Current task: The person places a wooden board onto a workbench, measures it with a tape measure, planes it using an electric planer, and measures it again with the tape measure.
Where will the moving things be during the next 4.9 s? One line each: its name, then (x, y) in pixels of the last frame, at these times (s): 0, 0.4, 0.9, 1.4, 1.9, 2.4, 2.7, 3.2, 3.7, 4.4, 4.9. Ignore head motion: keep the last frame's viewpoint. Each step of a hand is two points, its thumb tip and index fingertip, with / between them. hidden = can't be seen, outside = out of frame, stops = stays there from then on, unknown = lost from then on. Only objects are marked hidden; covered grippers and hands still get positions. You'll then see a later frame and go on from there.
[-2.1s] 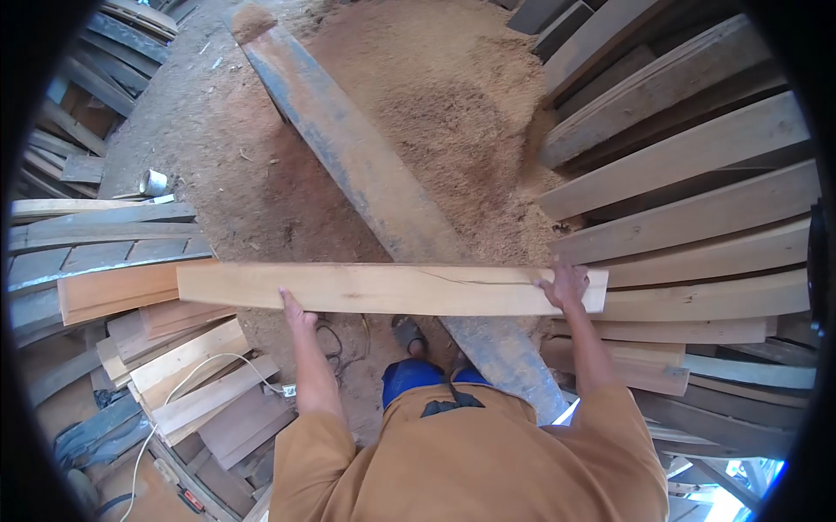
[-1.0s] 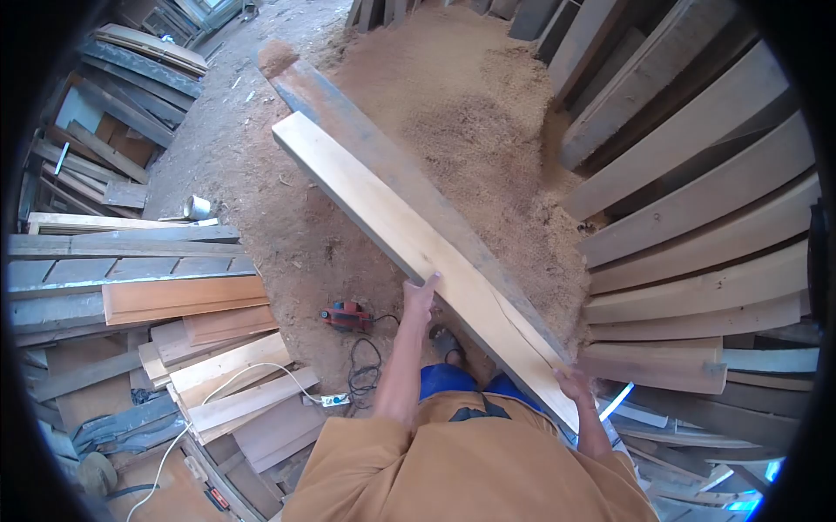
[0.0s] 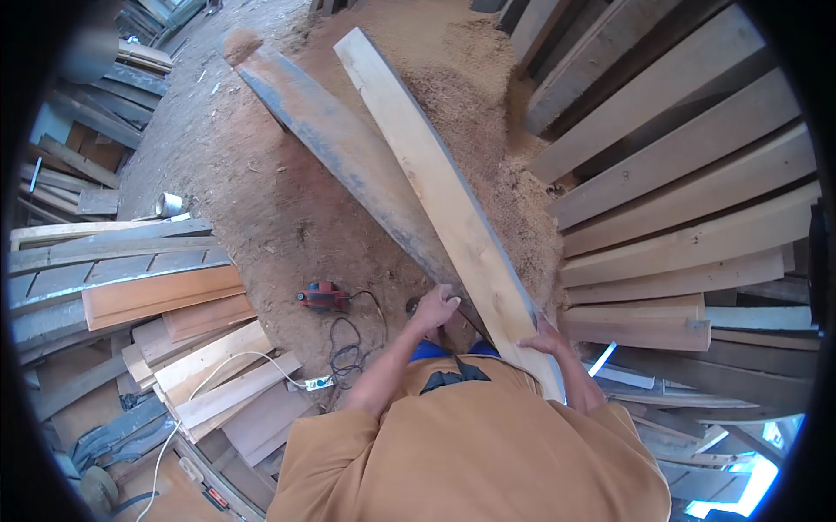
long pale wooden board: (447, 209) (452, 214) (448, 199) (450, 194) (428, 206) (412, 205) (396, 198) (395, 198) (397, 214) (384, 217) (383, 217)
left hand: (458, 301)/(446, 286) (468, 269)/(464, 269) (466, 247)/(464, 253) (463, 231)/(463, 236) (449, 246)/(447, 244) (408, 215)/(410, 217) (383, 194)/(386, 197) (430, 291)/(426, 302) (495, 328)/(493, 321) (475, 364)/(441, 362) (473, 365)/(439, 361)
right hand: (518, 345)/(536, 310) (515, 344)/(534, 311) (520, 342)/(529, 312) (519, 343)/(524, 318) (521, 353)/(533, 323) (501, 316)/(505, 295) (480, 285)/(485, 269) (501, 275)/(508, 269) (498, 335)/(502, 322) (470, 355)/(470, 360) (470, 353)/(471, 361)

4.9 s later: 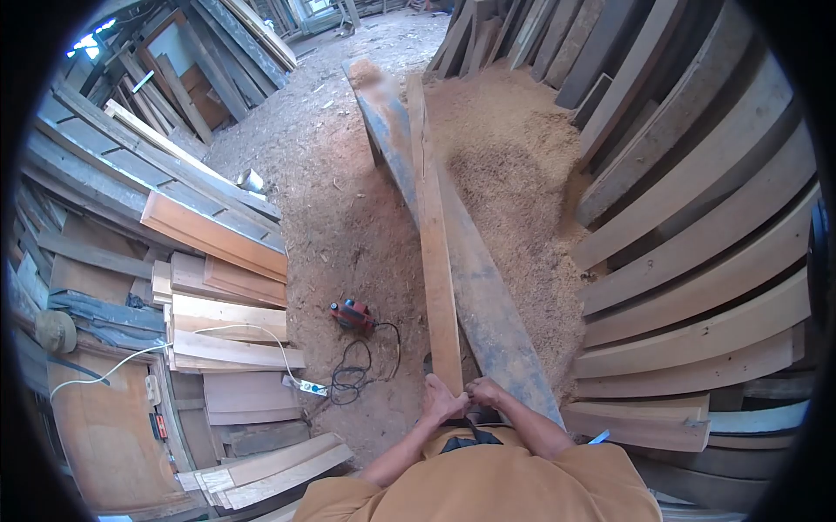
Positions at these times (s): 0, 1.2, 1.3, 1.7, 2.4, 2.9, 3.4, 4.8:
long pale wooden board: (435, 241) (434, 247) (439, 256) (433, 264) (434, 256) (467, 240) (463, 215) (457, 273)
left hand: (465, 395)/(436, 382) (455, 374)/(472, 372) (450, 375)/(471, 374) (434, 373)/(478, 374) (437, 370)/(475, 359) (446, 383)/(470, 338) (404, 376)/(450, 308) (457, 368)/(460, 377)
right hand: (466, 388)/(465, 397) (482, 399)/(496, 389) (482, 407)/(492, 399) (481, 403)/(488, 398) (492, 392)/(493, 353) (572, 341)/(522, 324) (596, 330)/(525, 296) (542, 490)/(562, 487)

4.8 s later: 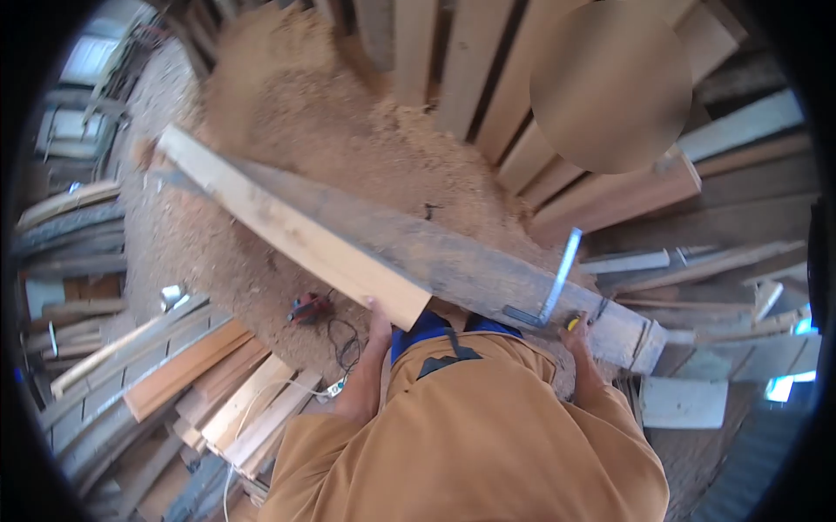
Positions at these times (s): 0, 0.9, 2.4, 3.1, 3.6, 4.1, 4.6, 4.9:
long pale wooden board: (290, 232) (284, 238) (284, 238) (270, 230) (263, 227) (256, 244) (254, 240) (247, 248)
yellow tape measure: (573, 322) (421, 307) (420, 258) (424, 266) (458, 272) (489, 278) stops
left hand: (369, 298)/(388, 297) (420, 324)/(413, 306) (385, 314)/(385, 318) (378, 312)/(372, 313) (382, 301)/(388, 297) (363, 331)/(369, 327) (379, 315)/(383, 314) (378, 323)/(380, 322)
right hand: (560, 329)/(580, 311) (416, 317)/(418, 285) (428, 270)/(410, 253) (426, 278)/(411, 257) (477, 290)/(475, 262) (402, 326)/(409, 304) (398, 329)/(405, 313) (390, 340)/(398, 325)

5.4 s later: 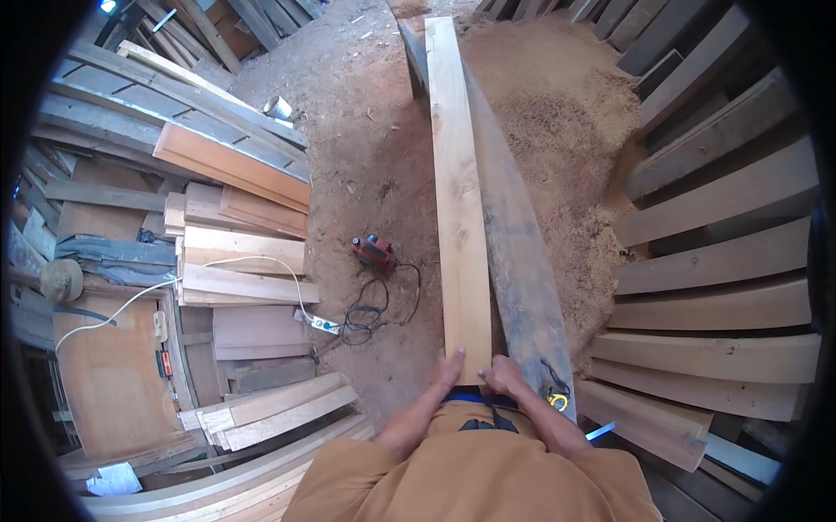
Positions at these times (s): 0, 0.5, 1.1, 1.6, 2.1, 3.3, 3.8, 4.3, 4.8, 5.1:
long pale wooden board: (460, 196) (477, 197) (488, 167) (494, 121) (508, 107) (467, 180) (474, 195) (475, 210) stops
yellow tape measure: (558, 402) (558, 402) (558, 402) (558, 402) (558, 402) (554, 408) (556, 373) (502, 372) (530, 330) (531, 330)
left hand: (462, 349)/(451, 347) (488, 347)/(484, 344) (455, 295)/(551, 285) (476, 243)/(592, 233) (488, 224)/(609, 218) (484, 327)/(478, 322) (462, 325)/(456, 309) (498, 370)/(498, 369) (464, 334)/(462, 334) (465, 333)/(463, 335)
right hand: (479, 373)/(493, 371) (510, 360)/(510, 358) (549, 422)/(632, 337) (597, 443)/(656, 324) (628, 395)/(670, 296) (537, 391)/(552, 367) (547, 382)/(556, 371) (497, 387)/(503, 357) (535, 348)/(524, 329) (536, 347)/(526, 327)

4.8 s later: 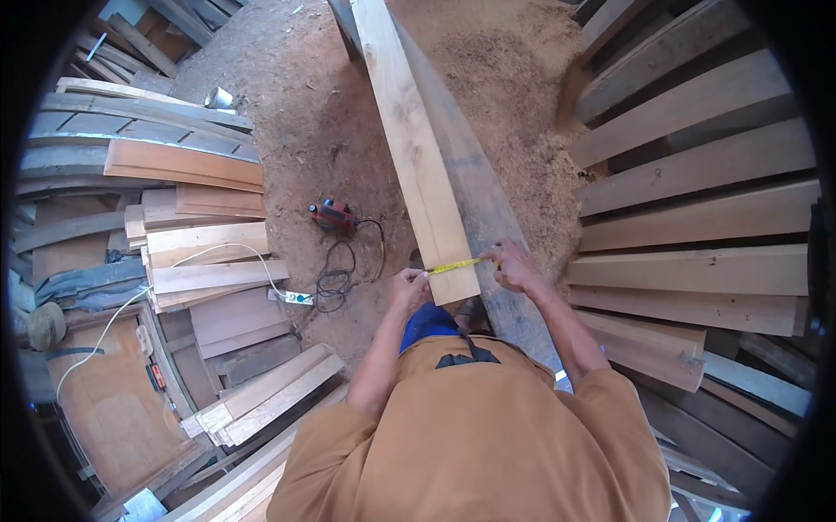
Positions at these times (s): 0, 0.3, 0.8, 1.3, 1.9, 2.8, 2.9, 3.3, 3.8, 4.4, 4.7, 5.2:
long pale wooden board: (414, 146) (414, 146) (414, 146) (407, 129) (412, 127) (408, 92) (405, 84) (399, 69) (404, 77) (393, 114) (397, 103) (394, 110)
yellow tape measure: (494, 258) (495, 259) (496, 259) (513, 283) (521, 297) (532, 317) stops
left hand: (425, 273)/(424, 274) (426, 272)/(425, 274) (426, 273)/(425, 275) (439, 267)/(424, 268) (447, 263)/(449, 263) (475, 189)/(431, 173) (467, 168)/(424, 155) (455, 137)/(413, 127) (435, 147)/(407, 148) (417, 258)/(394, 249) (425, 266)/(391, 253) (418, 273)/(420, 263)
right hand: (500, 275)/(485, 257) (502, 274)/(487, 255) (503, 269)/(485, 254) (509, 292)/(510, 269) (471, 276)/(468, 267) (475, 281)/(500, 255) (465, 258)/(490, 235) (455, 214)/(478, 190) (457, 212)/(480, 191) (426, 254)/(441, 235) (387, 219)/(426, 187) (389, 220)/(423, 188)

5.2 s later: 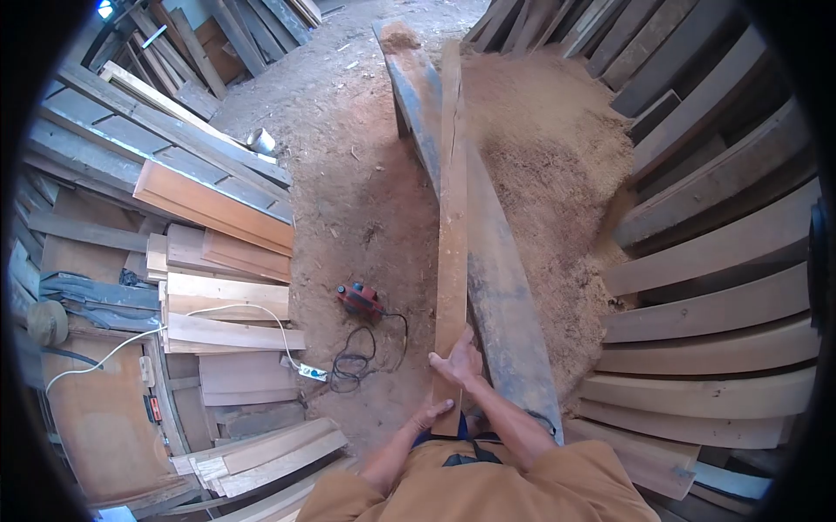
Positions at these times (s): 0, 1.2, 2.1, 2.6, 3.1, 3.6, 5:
long pale wooden board: (452, 235) (472, 222) (471, 195) (437, 149) stops
red electric planer: (361, 301) (361, 301) (361, 301) (361, 301) (361, 301) (359, 298) (368, 343)
left hand: (451, 402)/(452, 389) (446, 386)/(437, 377) (351, 448)/(359, 448) (358, 441)/(378, 444) (371, 412)/(353, 411) (351, 408)/(338, 410) (356, 424)/(357, 416)
right hand: (434, 356)/(470, 327) (472, 286)/(502, 261) (470, 287)/(498, 265) (378, 371)/(393, 368) (366, 310)/(375, 308) (357, 303)/(361, 298) (354, 318)/(350, 325)

